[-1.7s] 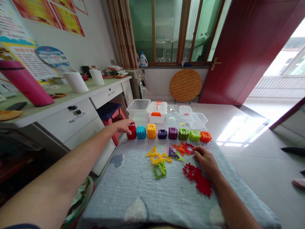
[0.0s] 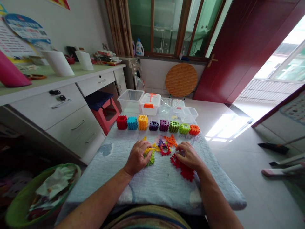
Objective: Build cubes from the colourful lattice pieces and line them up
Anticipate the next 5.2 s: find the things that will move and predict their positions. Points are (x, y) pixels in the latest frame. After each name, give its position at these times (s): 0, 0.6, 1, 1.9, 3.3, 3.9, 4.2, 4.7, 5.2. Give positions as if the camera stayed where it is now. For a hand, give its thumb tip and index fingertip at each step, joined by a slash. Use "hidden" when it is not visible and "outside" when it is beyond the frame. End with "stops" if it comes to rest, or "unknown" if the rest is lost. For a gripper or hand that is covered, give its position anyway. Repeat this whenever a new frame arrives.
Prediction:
red lattice square with round hole: (165, 149) (165, 149) (165, 149) (165, 149) (168, 150) (119, 120) (121, 117) stops
red lattice square with round hole: (176, 160) (177, 144) (175, 145) (165, 150) (168, 148) (119, 118) (121, 116) stops
left hand: (150, 151)/(152, 148) (149, 152)/(153, 149) (149, 152)/(152, 150) (152, 155)/(155, 149) (168, 154)/(167, 146) (118, 123)/(119, 116) (119, 120)/(122, 115) (119, 119)/(124, 115) (117, 121)/(124, 115)
right hand: (178, 154)/(176, 153) (179, 145)/(182, 145) (180, 153)/(175, 141) (175, 152)/(170, 140) (181, 145)/(179, 140) stops

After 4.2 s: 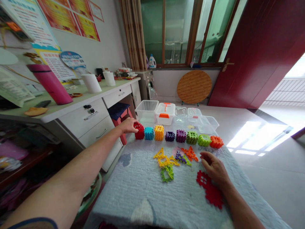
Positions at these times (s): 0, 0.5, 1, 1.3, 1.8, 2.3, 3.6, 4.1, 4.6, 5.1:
red lattice square with window holes: (203, 179) (203, 179) (203, 179) (203, 179) (203, 179) (203, 179) (204, 180) (193, 171) (186, 171) (185, 172)
solid red lattice square: (213, 196) (213, 196) (213, 196) (213, 196) (213, 196) (213, 196) (213, 195) (198, 169) (189, 170) (186, 171)
left hand: (137, 130)/(139, 125) (137, 130)/(141, 126) (135, 131)/(141, 125) (136, 133)/(141, 125) (136, 132)/(141, 121) (169, 167)/(175, 159) (166, 162)/(171, 160) stops
right hand: (202, 160)/(200, 155) (202, 159)/(200, 155) (202, 159)/(200, 155) (202, 158)/(200, 155) (202, 158)/(201, 155) (201, 159)/(200, 155) (214, 198)/(205, 173) (195, 173)/(193, 170) (194, 174)/(185, 167) (181, 178)/(183, 162)

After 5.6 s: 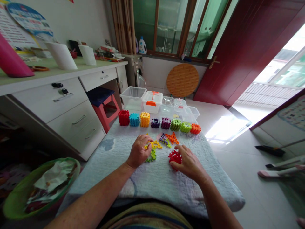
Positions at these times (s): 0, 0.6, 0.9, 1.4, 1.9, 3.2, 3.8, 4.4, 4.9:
red lattice square with window holes: (175, 157) (175, 162) (173, 160) (167, 155) (169, 156) (123, 109) (125, 110) hidden hidden
solid red lattice square: (176, 158) (176, 160) (173, 158) (167, 153) (169, 154) (123, 107) (125, 108) (124, 111) (124, 111)
left hand: (149, 144)/(153, 143) (149, 145)/(153, 143) (153, 148)/(156, 145) (161, 160)/(162, 145) (169, 160)/(169, 154) (117, 113)/(125, 108) (119, 114)/(127, 110) (136, 133)/(144, 125) (147, 148)/(149, 143)
right hand: (174, 162)/(175, 151) (174, 165)/(178, 159) (173, 162)/(174, 154) (169, 157)/(165, 142) (181, 139)/(178, 136) (180, 140)/(179, 138) (180, 140)/(178, 138) (180, 140)/(178, 138) (165, 148)/(160, 143)

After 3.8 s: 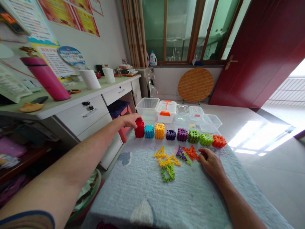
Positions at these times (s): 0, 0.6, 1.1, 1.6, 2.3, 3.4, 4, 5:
yellow lattice square: (164, 160) (164, 160) (165, 160) (166, 150) (163, 155) (171, 131) (160, 126) (159, 126)
green lattice square: (168, 174) (168, 174) (168, 174) (168, 174) (168, 174) (169, 175) (164, 166) (169, 151)
yellow lattice triangle: (175, 160) (175, 160) (175, 160) (179, 167) (180, 170) (185, 170) stops
lime lattice triangle: (170, 167) (170, 167) (170, 167) (170, 167) (177, 166) (179, 168) stops
left hand: (134, 127)/(141, 122) (151, 148)/(159, 139) (163, 164)/(165, 159) (163, 148)/(164, 149) (160, 152)/(161, 150) (173, 191)/(175, 169) (167, 173)/(170, 161) (160, 152)/(163, 148)
right hand: (201, 155)/(198, 152) (201, 155)/(198, 152) (184, 165)/(178, 160) (182, 168)/(182, 171) (182, 175)/(175, 168) (170, 135)/(170, 127) (159, 129)/(161, 123) (171, 157)/(167, 145)

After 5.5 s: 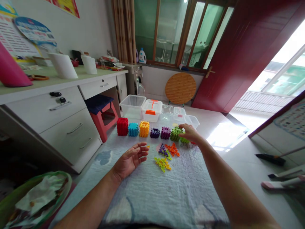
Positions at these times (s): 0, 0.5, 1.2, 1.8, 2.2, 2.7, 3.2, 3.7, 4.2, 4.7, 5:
orange lattice triangles: (173, 149) (173, 149) (173, 150) (172, 150) (173, 148) (174, 162) (175, 156) stops
left hand: (140, 150)/(145, 144) (140, 148)/(140, 143) (134, 147)/(135, 143) (133, 145)/(133, 142) (135, 146)/(135, 143) (137, 147)/(137, 144) stops
right hand: (180, 134)/(178, 128) (177, 139)/(175, 132) (177, 149)/(174, 146) (174, 153)/(170, 145) (176, 150)/(172, 148) (176, 156)/(173, 158) (180, 153)/(178, 147) (175, 151)/(175, 150) (176, 158)/(173, 149) (176, 158)/(173, 150) (173, 155)/(173, 150)

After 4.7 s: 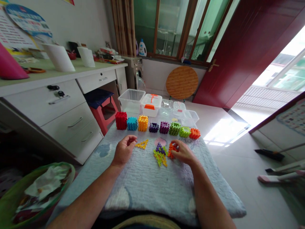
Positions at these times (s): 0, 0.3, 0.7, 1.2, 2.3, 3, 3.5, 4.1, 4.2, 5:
orange lattice triangles: (172, 150) (171, 151) (172, 150) (173, 149) (172, 144) (179, 135) (195, 129) (196, 132) stops
right hand: (173, 152)/(171, 144) (171, 149)/(172, 145) (172, 154)/(174, 150) (170, 154)/(173, 151) (176, 149)/(177, 149) (178, 142)/(179, 142) (192, 133)/(194, 134) (196, 134)/(198, 138) (195, 134)/(198, 138) (195, 136)/(195, 138)

